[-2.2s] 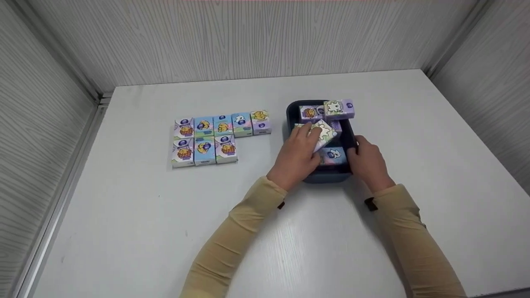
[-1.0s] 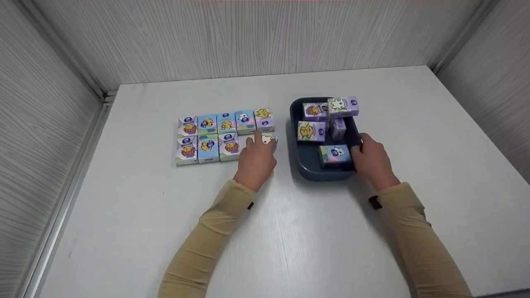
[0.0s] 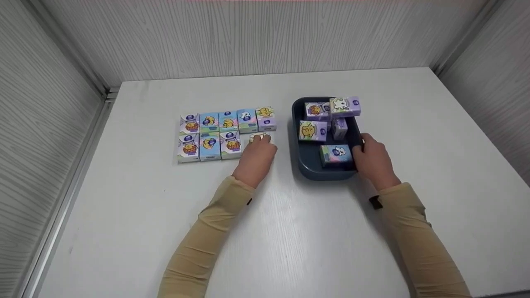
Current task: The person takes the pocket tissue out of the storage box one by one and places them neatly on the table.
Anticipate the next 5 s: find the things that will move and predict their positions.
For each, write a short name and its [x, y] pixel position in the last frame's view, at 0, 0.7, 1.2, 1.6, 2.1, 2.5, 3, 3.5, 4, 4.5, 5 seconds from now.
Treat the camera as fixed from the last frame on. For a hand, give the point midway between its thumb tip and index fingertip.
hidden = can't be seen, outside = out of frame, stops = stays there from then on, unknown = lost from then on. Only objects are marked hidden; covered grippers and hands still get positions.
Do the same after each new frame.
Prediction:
purple tissue pack with yellow cartoon: [313, 131] [313, 131] [313, 131] [316, 132] [317, 135] [322, 132] [299, 116] [275, 133] [270, 138] stops
left hand: [267, 150] [262, 143] [308, 118] [312, 125] [311, 126] [321, 128] [301, 113] [279, 127] [282, 143] [277, 142] [315, 131]

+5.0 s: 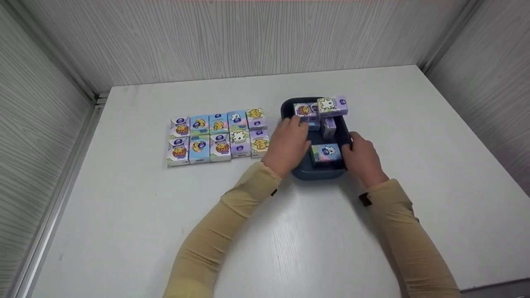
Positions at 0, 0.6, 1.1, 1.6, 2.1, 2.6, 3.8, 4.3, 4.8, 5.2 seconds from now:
blue tissue pack with white cartoon: [325, 153] [327, 153] [321, 146] [269, 141] [184, 179] [177, 176] stops
left hand: [304, 131] [322, 149] [313, 145] [261, 143] [179, 178] [175, 177] [314, 114] [323, 110] [325, 116] [327, 112]

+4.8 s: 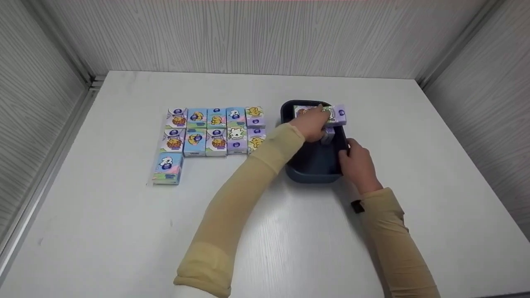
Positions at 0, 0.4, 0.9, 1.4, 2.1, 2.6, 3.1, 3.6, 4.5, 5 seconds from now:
purple tissue pack with white cartoon: [331, 115] [334, 121] [336, 125] [331, 122] [289, 136] [230, 171] [220, 171] [198, 168] [192, 166] [192, 166]
left hand: [324, 120] [326, 116] [329, 118] [326, 119] [284, 136] [230, 172] [222, 183] [200, 182] [196, 174] [257, 148]

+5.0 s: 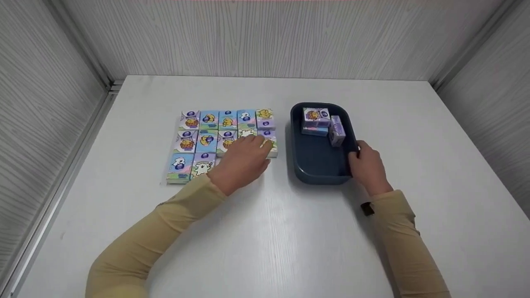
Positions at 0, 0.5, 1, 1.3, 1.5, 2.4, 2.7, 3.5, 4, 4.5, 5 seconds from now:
white and purple tissue pack with orange cartoon: [316, 116] [316, 116] [319, 116] [317, 118] [317, 119] [319, 122] [301, 125] [253, 165] [248, 170] [232, 170] [226, 167]
left hand: [267, 150] [316, 122] [318, 115] [314, 119] [313, 118] [313, 119] [298, 124] [254, 164] [249, 179] [240, 181] [237, 175]

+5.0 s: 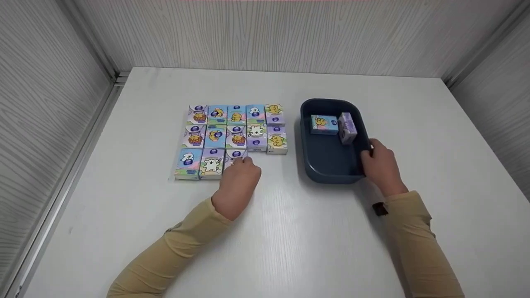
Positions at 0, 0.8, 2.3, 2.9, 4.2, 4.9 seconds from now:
blue tissue pack with yellow cartoon: [325, 124] [325, 124] [327, 137] [330, 142] [290, 160] [277, 164]
left hand: [246, 172] [296, 155] [325, 139] [331, 134] [291, 161] [281, 175]

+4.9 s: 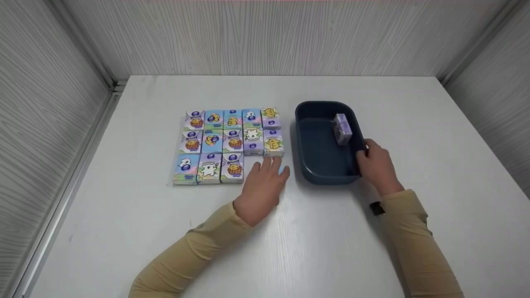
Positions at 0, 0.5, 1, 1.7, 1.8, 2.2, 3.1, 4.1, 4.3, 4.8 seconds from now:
blue tissue pack with yellow cartoon: [273, 167] [264, 170] [255, 166] stops
purple tissue pack: [342, 128] [342, 128] [342, 128] [342, 128] [342, 128] [342, 128] [345, 128] [341, 125] [332, 127] [322, 130]
left hand: [278, 177] [271, 183] [265, 174] [281, 164] [292, 159] [304, 156] [341, 124] [344, 139] [347, 136] [346, 125]

